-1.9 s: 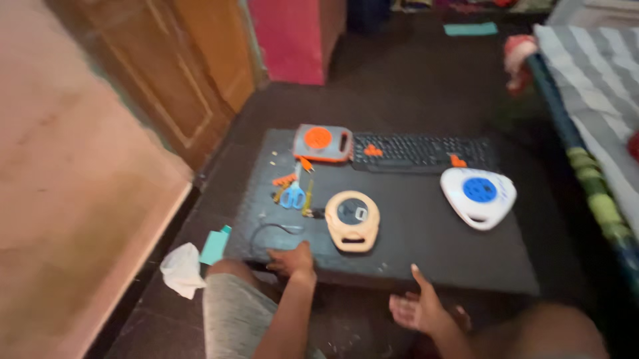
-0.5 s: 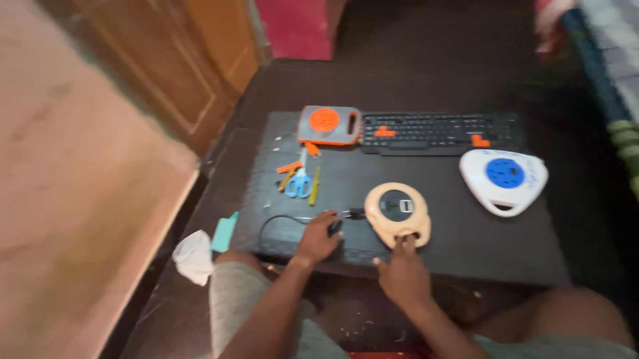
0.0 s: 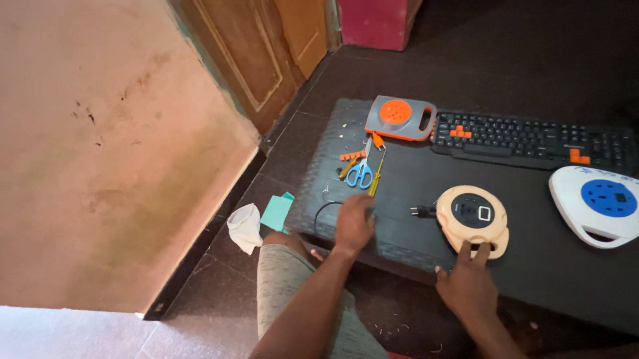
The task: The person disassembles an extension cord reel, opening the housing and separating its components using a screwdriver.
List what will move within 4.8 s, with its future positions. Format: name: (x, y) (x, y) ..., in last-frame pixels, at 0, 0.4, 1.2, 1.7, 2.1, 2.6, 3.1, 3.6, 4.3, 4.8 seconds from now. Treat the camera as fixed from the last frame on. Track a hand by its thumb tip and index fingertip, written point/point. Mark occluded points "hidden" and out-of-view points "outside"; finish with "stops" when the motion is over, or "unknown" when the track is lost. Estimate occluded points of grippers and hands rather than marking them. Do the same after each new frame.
short black wire piece: (326, 204) (352, 205) (376, 224) (396, 252) (419, 242) (608, 251) hidden hidden hidden hidden
left hand: (373, 218)/(372, 202) (331, 216)/(331, 211) (373, 216)/(377, 215) (393, 232)/(395, 234) (391, 229)/(396, 226) (410, 262)/(409, 261) (400, 242)/(402, 239) (349, 201)/(338, 186) (349, 199)/(350, 197) (424, 236)/(431, 225)
right hand: (438, 270)/(466, 243) (422, 265)/(442, 236) (401, 254)/(388, 250) (403, 257)/(396, 240) (416, 260)/(414, 250) (595, 259)/(591, 249) (634, 289)/outside (440, 260)/(453, 226) (429, 260)/(433, 238) (453, 239)/(447, 238)

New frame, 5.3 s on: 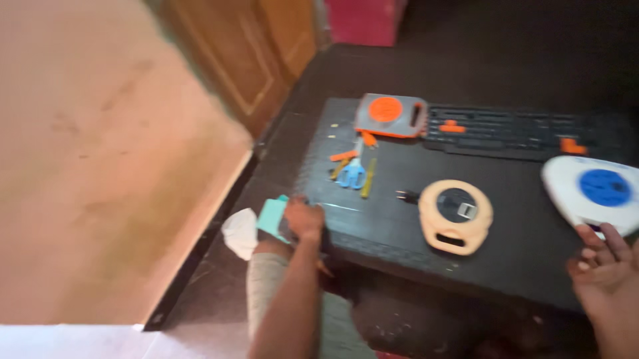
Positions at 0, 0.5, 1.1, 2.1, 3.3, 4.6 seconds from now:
beige and black extension cord reel: (455, 215) (455, 215) (455, 215) (455, 215) (455, 215) (406, 203)
left hand: (316, 207)/(303, 199) (333, 207)/(330, 195) (330, 195)/(333, 191) (370, 203)/(369, 193) (438, 264)/(427, 243) (371, 208)/(358, 190)
right hand: (635, 245)/(596, 230) (466, 250)/(449, 245) (465, 254)/(450, 253) (481, 260)/(466, 252) (587, 248)/(635, 230) (418, 222)/(418, 200)

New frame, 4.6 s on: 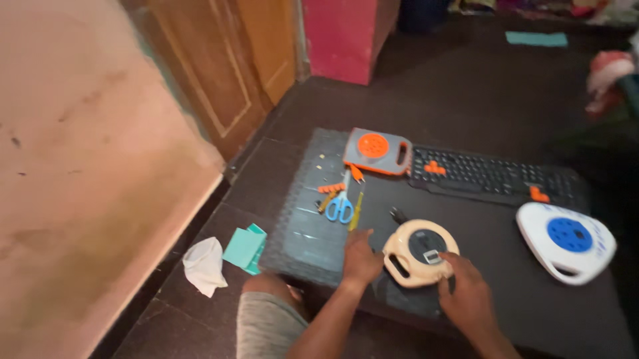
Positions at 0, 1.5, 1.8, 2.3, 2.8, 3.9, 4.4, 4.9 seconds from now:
beige and black extension cord reel: (420, 252) (466, 276) stops
blue-handled scissors: (340, 203) (376, 200) (400, 218) (432, 268) stops
yellow screwdriver: (356, 211) (355, 202) (379, 221) (437, 214) (551, 276) (560, 281) (574, 300) (574, 296)
amber screwdriver: (326, 201) hidden (371, 243) (415, 260) (415, 260) (415, 260) (413, 247) (401, 266)
orange plastic connector strip: (330, 187) (360, 206) (379, 221) (427, 227) (537, 295) (545, 295) stops
left hand: (382, 252)/(369, 231) (341, 220)/(328, 213) (350, 221)/(338, 209) (350, 226)/(338, 208) (344, 223)/(346, 216) (404, 259)/(392, 239) (414, 253)/(397, 244) (402, 272)/(398, 264)
right hand: (439, 276)/(441, 253) (351, 219)/(357, 211) (375, 234)/(376, 221) (432, 234)/(439, 231) (543, 302)/(548, 306) (544, 301)/(560, 305) (552, 305)/(566, 313) (559, 302)/(569, 306)

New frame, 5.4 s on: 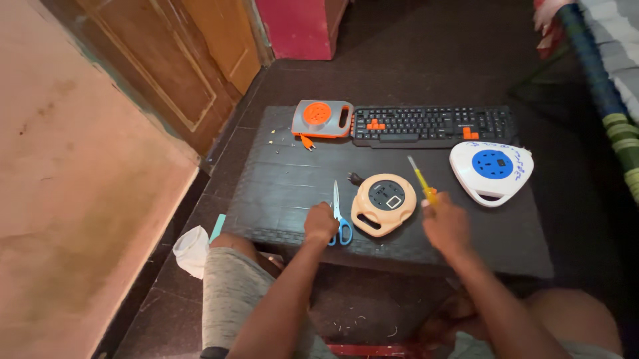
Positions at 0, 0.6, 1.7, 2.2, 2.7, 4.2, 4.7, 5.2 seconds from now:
beige and black extension cord reel: (383, 204) (383, 204) (383, 204) (383, 204) (383, 204) (371, 217) (379, 212) (387, 214)
blue-handled scissors: (339, 220) (342, 224) (446, 217) (441, 212) stops
yellow screwdriver: (424, 185) (384, 204) (447, 194) (440, 190) stops
amber screwdriver: hidden hidden (384, 239) (381, 227) (417, 194) (436, 191) (413, 192) (375, 200)
left hand: (332, 218)/(328, 214) (345, 224)/(334, 220) (381, 205)/(406, 206) (363, 204)/(390, 203) (362, 254)/(359, 230) (362, 209)/(350, 217) (355, 215)/(352, 209) (366, 224)/(364, 208)
right hand: (427, 204)/(436, 202) (380, 221)/(391, 218) (445, 209)/(455, 201) (375, 234)/(370, 212) (409, 191)/(405, 192) (433, 194)/(429, 190) (408, 196)/(407, 187) (373, 204)/(372, 198)

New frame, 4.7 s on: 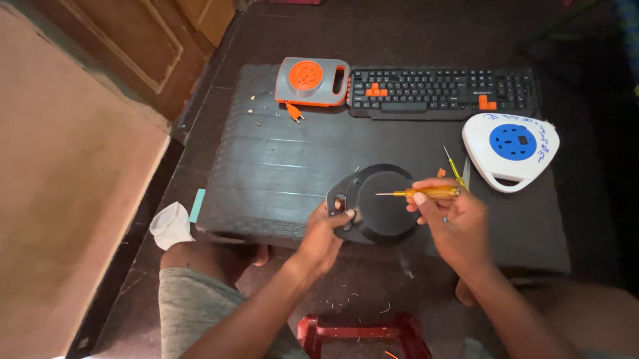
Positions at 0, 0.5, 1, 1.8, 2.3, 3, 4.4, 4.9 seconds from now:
beige and black extension cord reel: (377, 203) (385, 201) (385, 196) (388, 197) (387, 198) (386, 197) (390, 199) (393, 198)
amber screwdriver: (426, 192) (376, 199) (368, 192) (368, 194) (366, 196) (364, 195) stops
left hand: (349, 212)/(346, 205) (362, 217)/(360, 196) (358, 219)/(352, 189) (360, 219)/(354, 192) (361, 219)/(355, 191) (361, 218)/(354, 189) stops
right hand: (420, 197)/(418, 185) (373, 202)/(371, 193) (360, 193)/(365, 192) (355, 198)/(367, 194) (354, 201)/(362, 192) (353, 201)/(361, 191) (360, 197)/(353, 175) (365, 198)/(352, 176)

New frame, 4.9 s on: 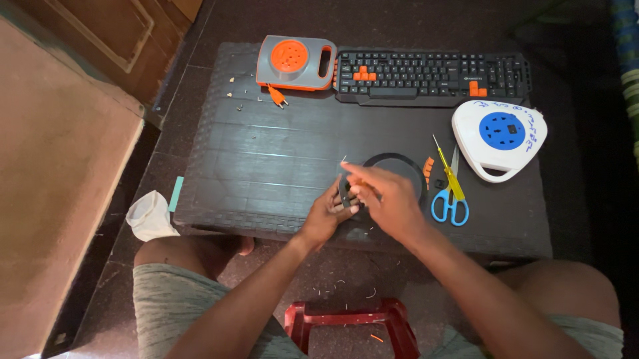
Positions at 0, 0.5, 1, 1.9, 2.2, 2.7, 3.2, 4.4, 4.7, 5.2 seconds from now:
amber screwdriver: (354, 190) (356, 190) (359, 188) (357, 189) (359, 186) (359, 188) (356, 188) (357, 183) (355, 189) (365, 181)
left hand: (355, 210)/(343, 174) (357, 208)/(348, 175) (358, 210)/(352, 175) (358, 209)/(351, 173) (358, 209)/(349, 175) (357, 211)/(351, 176) (359, 210)/(356, 178) (354, 208)/(338, 182) (348, 203)/(339, 189) (346, 207)/(340, 197)
right hand: (357, 188)/(343, 165) (368, 186)/(350, 165) (361, 183)/(355, 159) (359, 184)/(346, 165) (358, 185)/(355, 168) (364, 188)/(357, 172) (360, 188)/(350, 175) (366, 182)/(356, 168) (357, 192)/(349, 180) (368, 178)/(369, 160)

